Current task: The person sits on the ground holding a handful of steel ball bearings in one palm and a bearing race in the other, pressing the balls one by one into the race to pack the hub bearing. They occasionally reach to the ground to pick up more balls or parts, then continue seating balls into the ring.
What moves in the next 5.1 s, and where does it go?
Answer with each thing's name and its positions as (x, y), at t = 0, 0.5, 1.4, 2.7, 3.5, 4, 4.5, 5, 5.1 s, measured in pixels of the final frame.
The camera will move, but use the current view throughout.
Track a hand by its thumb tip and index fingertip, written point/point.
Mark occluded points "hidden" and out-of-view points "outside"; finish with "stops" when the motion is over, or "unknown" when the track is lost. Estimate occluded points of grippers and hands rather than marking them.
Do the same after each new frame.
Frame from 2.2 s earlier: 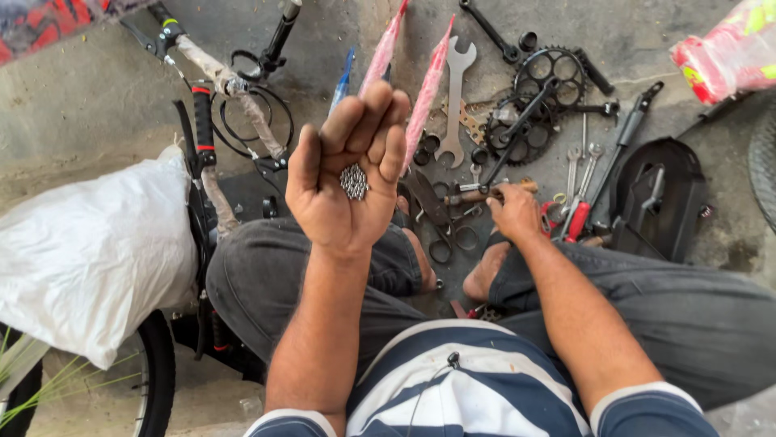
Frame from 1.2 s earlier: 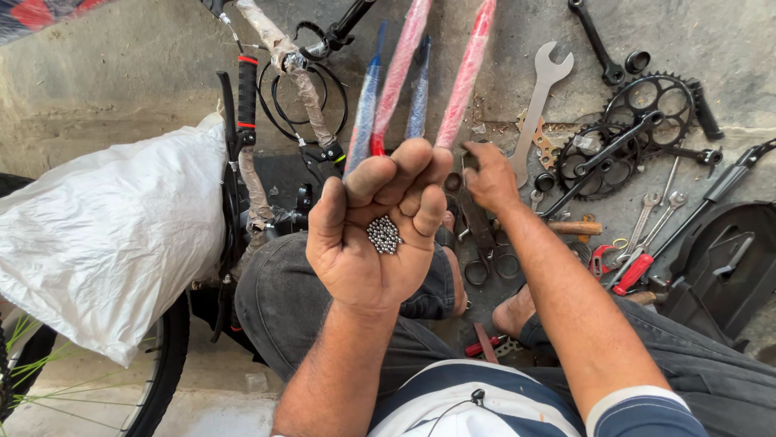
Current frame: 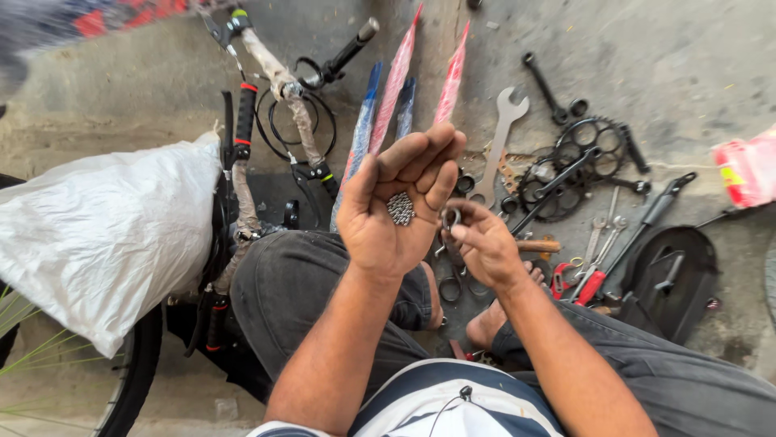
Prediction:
handful of steel ball bearings: (400, 209) (446, 310) (475, 362) (472, 356) (475, 356) (477, 357) (474, 360) stops
metal bearing race ring: (451, 218) (496, 333) (502, 381) (499, 375) (495, 374) (502, 384) stops
left hand: (363, 157)/(419, 143) (429, 254)/(493, 239) (462, 304)/(541, 294) (458, 299)/(533, 289) (464, 302)/(540, 294) (464, 298)/(540, 292) (462, 301)/(539, 294) (468, 304)/(545, 297) (470, 305)/(549, 299)
right hand: (457, 228)/(451, 205) (497, 359)/(529, 320) (495, 394)/(498, 379) (488, 391)/(484, 379) (495, 393)/(531, 354) (498, 398)/(527, 367) (494, 397)/(517, 358) (494, 396)/(492, 377) (493, 397)/(494, 379)

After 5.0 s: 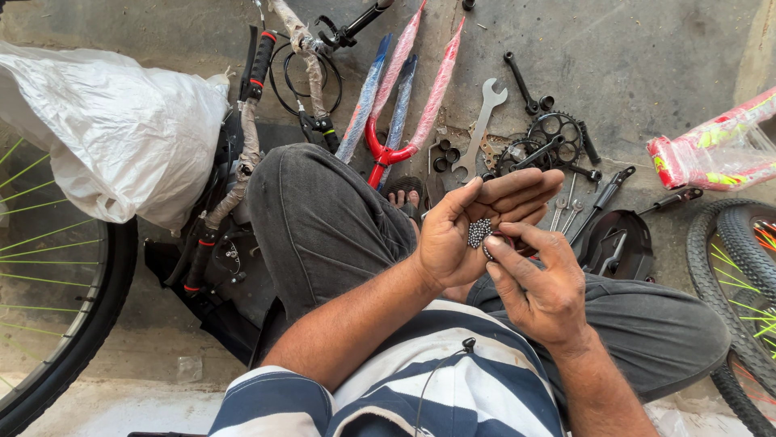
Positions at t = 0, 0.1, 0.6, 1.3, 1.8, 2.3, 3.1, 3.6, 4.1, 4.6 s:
left hand: (475, 177)/(537, 170) (477, 176)/(541, 169) (474, 175)/(535, 166) (471, 171)/(531, 162) (467, 172)/(528, 166) (467, 174)/(524, 165) (466, 174)/(526, 168) (466, 173)/(526, 165) (466, 172)/(525, 162) (461, 167)/(521, 161)
right hand: (491, 263)/(492, 240) (491, 263)/(494, 238) (489, 261)/(494, 233) (487, 261)/(505, 222) (489, 258)/(532, 200) (485, 260)/(524, 207) (485, 264)/(484, 240) (485, 262)/(489, 230) (482, 261)/(512, 212) (490, 259)/(529, 202)

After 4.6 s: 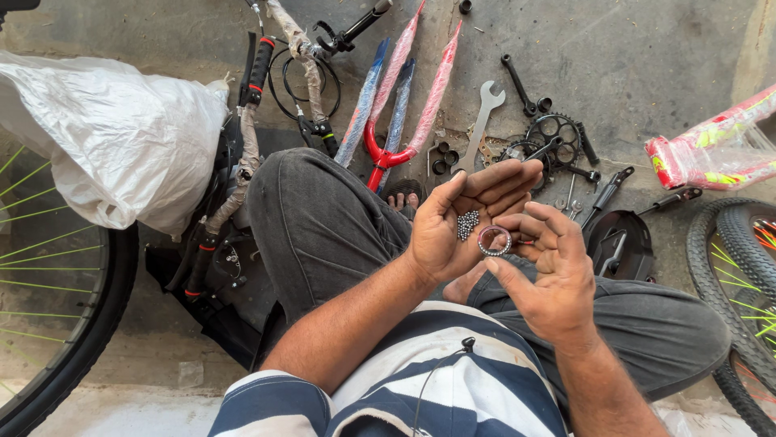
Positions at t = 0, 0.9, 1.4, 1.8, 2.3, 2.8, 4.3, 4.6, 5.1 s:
metal bearing race ring: (495, 240) (484, 248) (481, 248) (491, 242) (483, 246) (484, 243) (487, 243) (476, 241) (478, 247)
right hand: (488, 261)/(526, 204) (478, 264)/(480, 239) (477, 264)/(477, 236) (483, 262)/(520, 212) (482, 263)/(497, 229) (477, 264)/(473, 242) (486, 265)/(526, 210) (472, 261)/(505, 217) (473, 264)/(473, 240)

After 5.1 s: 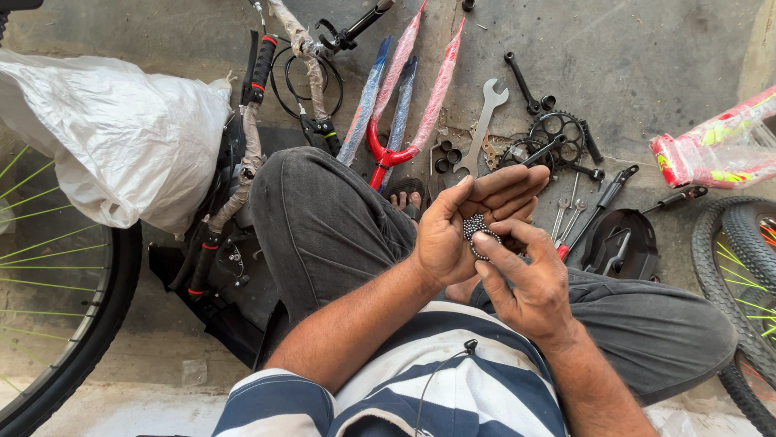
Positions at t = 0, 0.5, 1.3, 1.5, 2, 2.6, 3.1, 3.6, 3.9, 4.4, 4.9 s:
handful of steel ball bearings: (473, 225) (471, 224) (472, 224) (469, 220) (471, 225) (472, 225) (469, 224) (451, 202) (437, 135) (409, 111) (376, 112)
metal bearing race ring: (484, 245) (484, 243) (489, 246) (500, 240) (490, 243) (489, 241) (488, 239) (659, 153) (579, 192) (556, 185) (531, 176)
left hand: (466, 174)/(524, 167) (466, 175)/(522, 165) (466, 175)/(521, 165) (462, 173)/(516, 162) (464, 173)/(523, 165) (466, 175)/(524, 166) (463, 175)/(520, 166) (432, 152)/(489, 145) (401, 78)/(468, 72) (362, 71)/(423, 52) (332, 81)/(386, 57)
right hand: (480, 263)/(479, 239) (481, 261)/(480, 235) (481, 263)/(517, 216) (494, 261)/(537, 214) (486, 260)/(503, 232) (484, 261)/(489, 236) (481, 257)/(490, 224) (632, 174)/(691, 156) (553, 189)/(586, 184) (536, 199)/(562, 190) (387, 145)/(384, 148)

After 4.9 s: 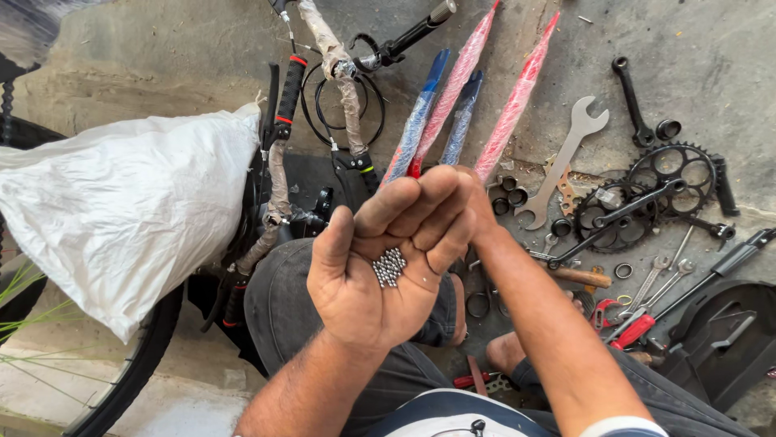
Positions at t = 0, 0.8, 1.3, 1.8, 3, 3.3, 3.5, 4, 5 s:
handful of steel ball bearings: (389, 267) (391, 261) (397, 254) (399, 244) (414, 237) (462, 301) (480, 366) (490, 424) (502, 430)
metal bearing race ring: hidden hidden hidden hidden (498, 206) (535, 321) (535, 394) outside outside
red bicycle fork in plastic wrap: (473, 131) (540, 113) (633, 125) stops
left hand: (336, 211)/(409, 191) (342, 208)/(416, 189) (351, 203)/(422, 184) (353, 197)/(422, 175) (372, 180)/(446, 155) (441, 235)/(535, 221) (453, 299)/(549, 300) (463, 356)/(571, 369) (481, 357)/(590, 381)
right hand: (435, 189)/(432, 189) (491, 179)/(494, 157) (560, 153)/(585, 133) (519, 147)/(521, 140) (494, 217)/(511, 192) (541, 356)/(577, 309) (533, 420)/(588, 393) outside outside

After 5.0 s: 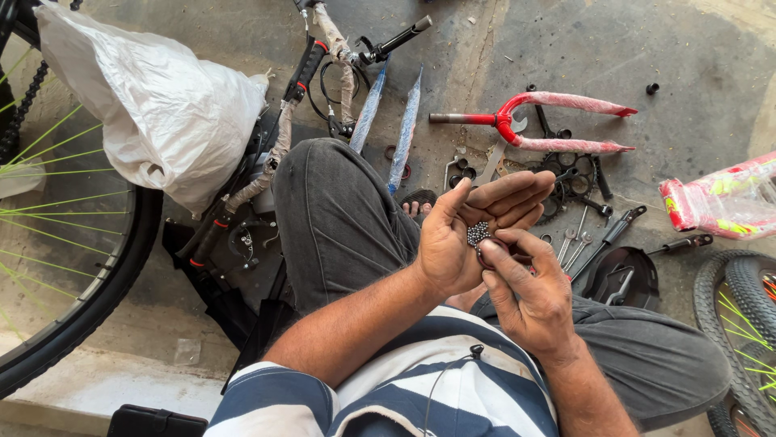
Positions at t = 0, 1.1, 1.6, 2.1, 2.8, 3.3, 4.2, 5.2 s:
right hand: (487, 271)/(487, 241) (491, 277)/(511, 237) (491, 277)/(490, 251) (491, 277)/(493, 248) (501, 280)/(544, 232) (493, 281)/(498, 252) (492, 277)/(498, 244) (487, 276)/(526, 223)

